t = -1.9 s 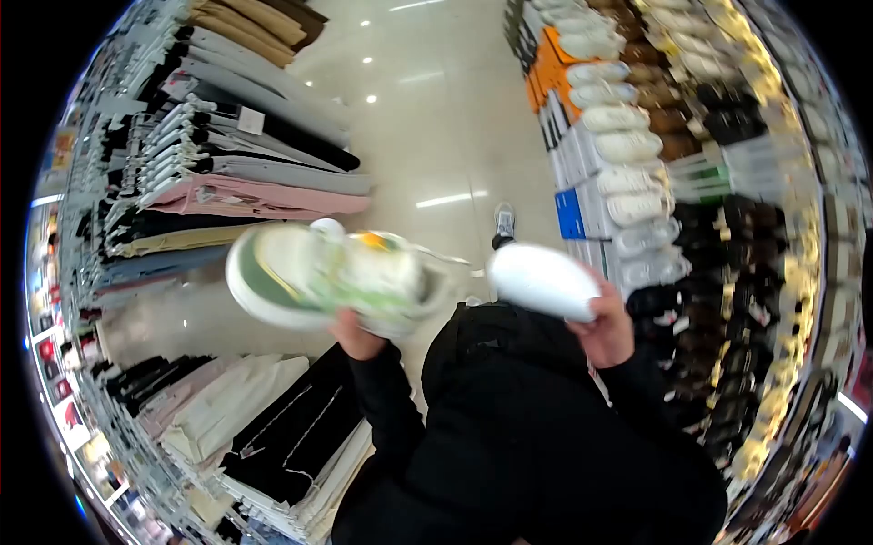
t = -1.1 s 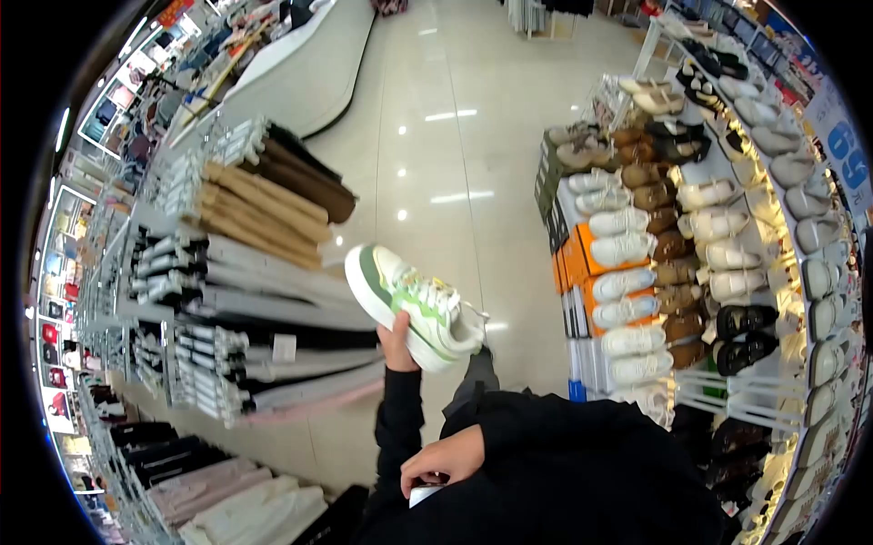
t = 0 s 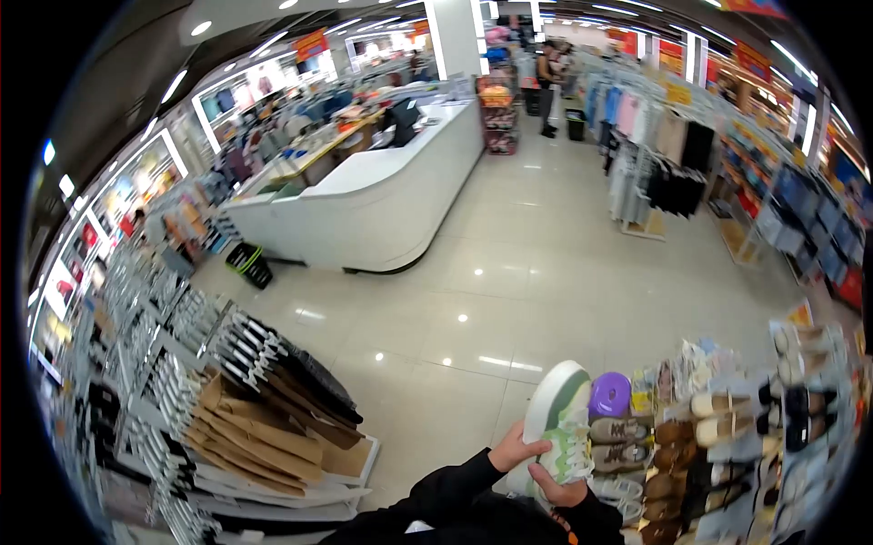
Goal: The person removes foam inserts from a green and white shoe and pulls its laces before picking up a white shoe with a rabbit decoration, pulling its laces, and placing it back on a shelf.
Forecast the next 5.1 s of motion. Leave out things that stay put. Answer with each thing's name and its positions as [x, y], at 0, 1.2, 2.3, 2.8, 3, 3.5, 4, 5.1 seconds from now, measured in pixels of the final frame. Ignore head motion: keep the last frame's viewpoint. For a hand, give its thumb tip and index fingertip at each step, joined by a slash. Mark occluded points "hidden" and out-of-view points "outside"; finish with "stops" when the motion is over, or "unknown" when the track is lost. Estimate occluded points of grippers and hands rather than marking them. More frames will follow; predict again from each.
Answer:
green and white sneaker: [557, 433] [608, 216] [688, 191] [698, 183] [711, 182] [753, 197] [764, 221] [824, 248]
tapered white foam insert: [419, 526] hidden hidden [680, 157] [696, 159] [730, 181] [747, 193] [820, 269]
white foam block insert: hidden hidden [700, 183] [710, 173] [720, 176] [754, 196] [772, 213] [830, 238]
left hand: [548, 447]/[557, 418] [604, 217]/[605, 219] [687, 173]/[696, 185] [696, 164]/[708, 168] [707, 167]/[718, 170] [743, 187]/[753, 189] [764, 205]/[772, 207] [826, 227]/[829, 233]

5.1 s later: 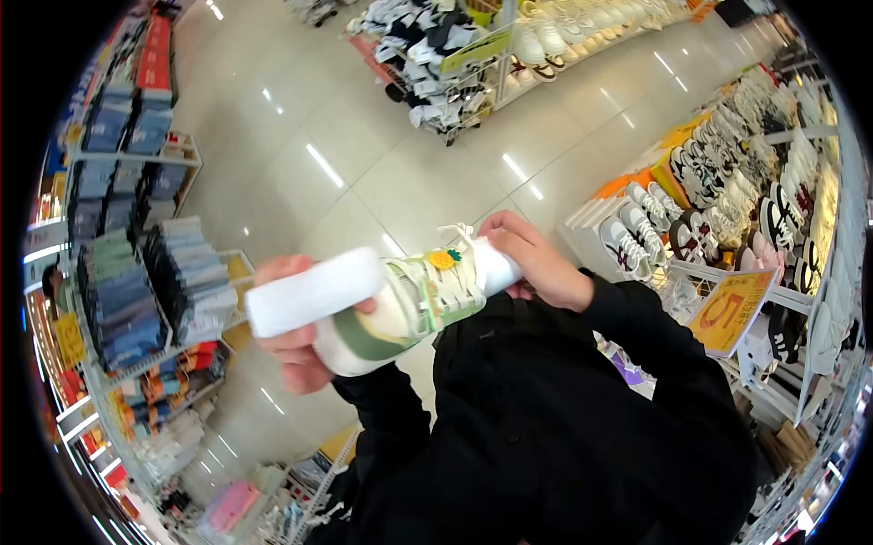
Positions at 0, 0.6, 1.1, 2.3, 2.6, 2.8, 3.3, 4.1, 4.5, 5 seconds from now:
green and white sneaker: [412, 305] [466, 136] [501, 105] [431, 96] [427, 94] [418, 105] [417, 88] [554, 122] [640, 136] [690, 100]
tapered white foam insert: [496, 264] [557, 118] hidden hidden hidden hidden hidden hidden hidden hidden
white foam block insert: [315, 292] [407, 33] [512, 49] [455, 80] [423, 85] [422, 94] hidden hidden hidden hidden
left hand: [290, 383]/[305, 331] [365, 52]/[379, 28] [467, 43]/[498, 34] [441, 23]/[466, 15] [440, 20]/[458, 16] [429, 24]/[443, 26] [435, 14]/[445, 27] [571, 70]/[578, 83] [640, 103]/[642, 112] [690, 87]/[698, 102]
right hand: [496, 230]/[484, 237] [587, 157]/[585, 87] [532, 127]/[552, 106] [467, 113]/[475, 66] [437, 111]/[430, 63] [431, 120]/[426, 75] [424, 160]/[439, 149] [577, 156]/[576, 160] [668, 144]/[673, 155] [717, 108]/[717, 117]

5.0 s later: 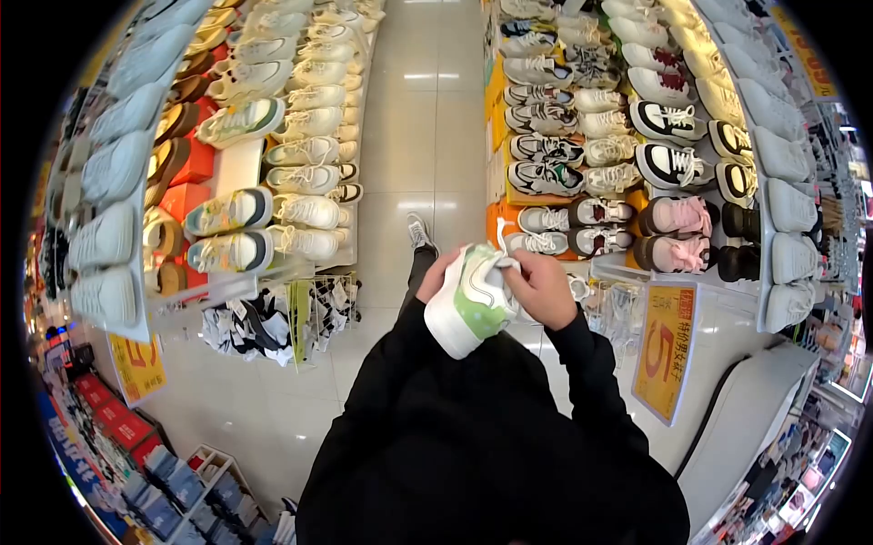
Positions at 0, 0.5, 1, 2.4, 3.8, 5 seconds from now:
green and white sneaker: [472, 297] [441, 67] outside outside hidden outside
left hand: [458, 250]/[483, 249] [428, 106]/[422, 70] [429, 12]/outside outside unknown
right hand: [508, 269]/[517, 273] [456, 84]/[459, 69] [457, 12]/[461, 13] outside unknown

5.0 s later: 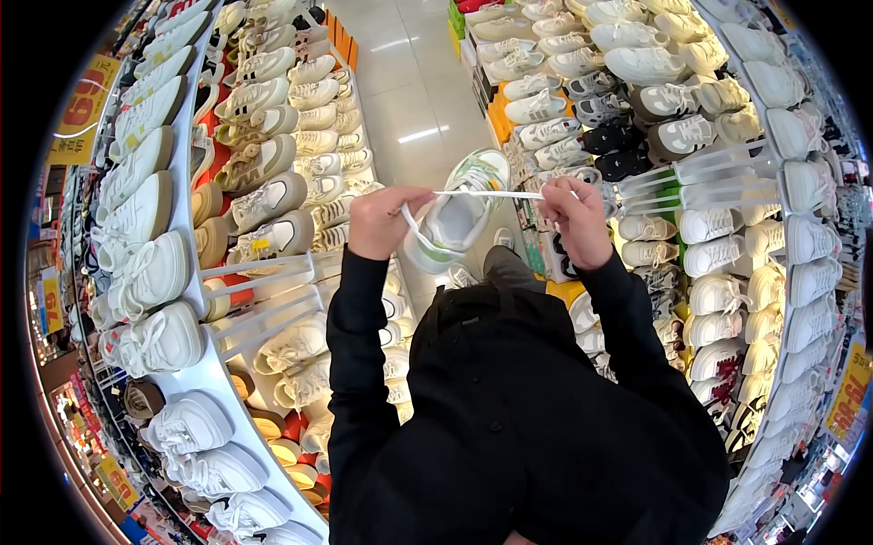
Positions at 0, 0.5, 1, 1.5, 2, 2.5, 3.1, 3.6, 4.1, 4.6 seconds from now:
green and white sneaker: [460, 208] [471, 224] [447, 303] [448, 302] [458, 294] [448, 296] [462, 251] [464, 130] [461, 91] [418, 21]
left hand: [428, 199]/[427, 189] [459, 208]/[460, 196] [435, 256]/[449, 241] [446, 245]/[453, 247] [424, 240]/[443, 249] [454, 237]/[464, 241] [449, 209]/[452, 202] [456, 91]/[442, 91] [435, 69]/[423, 82] [389, 9]/[399, 15]
right hand: [548, 188]/[565, 210] [547, 189]/[562, 210] [450, 226]/[468, 238] [442, 222]/[466, 229] [511, 252]/[526, 258] [415, 193]/[419, 201] [468, 200]/[454, 200] [471, 97]/[464, 99] [476, 69]/[474, 66] [437, 4]/[437, 6]

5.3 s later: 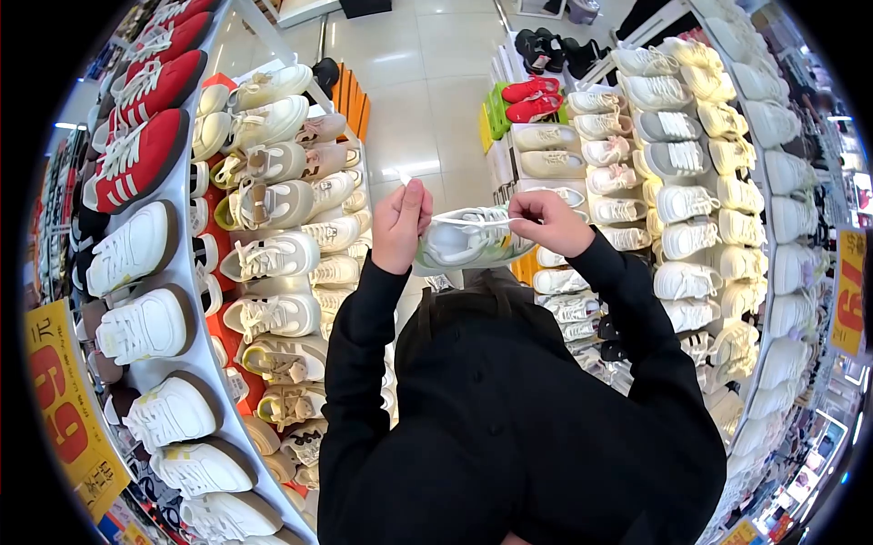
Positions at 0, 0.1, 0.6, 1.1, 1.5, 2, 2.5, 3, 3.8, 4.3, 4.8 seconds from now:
green and white sneaker: [472, 240] [466, 220] [509, 25] outside outside outside outside outside outside stops
left hand: [413, 181]/[426, 213] [420, 155]/[435, 188] [462, 2]/outside [495, 9]/outside outside outside outside outside outside stops
right hand: [512, 226]/[517, 227] [502, 203]/[507, 207] outside/[516, 2] outside outside outside outside outside outside outside outside

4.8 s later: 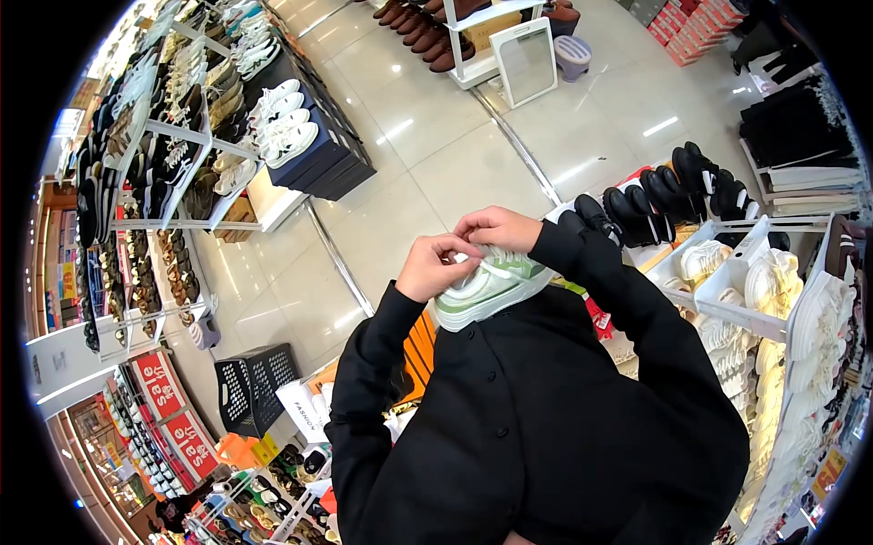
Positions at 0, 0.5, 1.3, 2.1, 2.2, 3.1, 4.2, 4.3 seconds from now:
green and white sneaker: [491, 283] [504, 290] [518, 287] [534, 273] [547, 285] [594, 516] outside outside
left hand: [473, 262]/[474, 256] [475, 254]/[469, 250] [494, 274]/[480, 275] [526, 276]/[522, 260] [537, 295]/[538, 288] [608, 516]/[621, 520] outside outside
right hand: [472, 239]/[458, 242] [481, 249]/[469, 246] [527, 255]/[526, 246] [548, 260]/[562, 237] [558, 280]/[580, 268] [579, 521]/[586, 510] outside outside

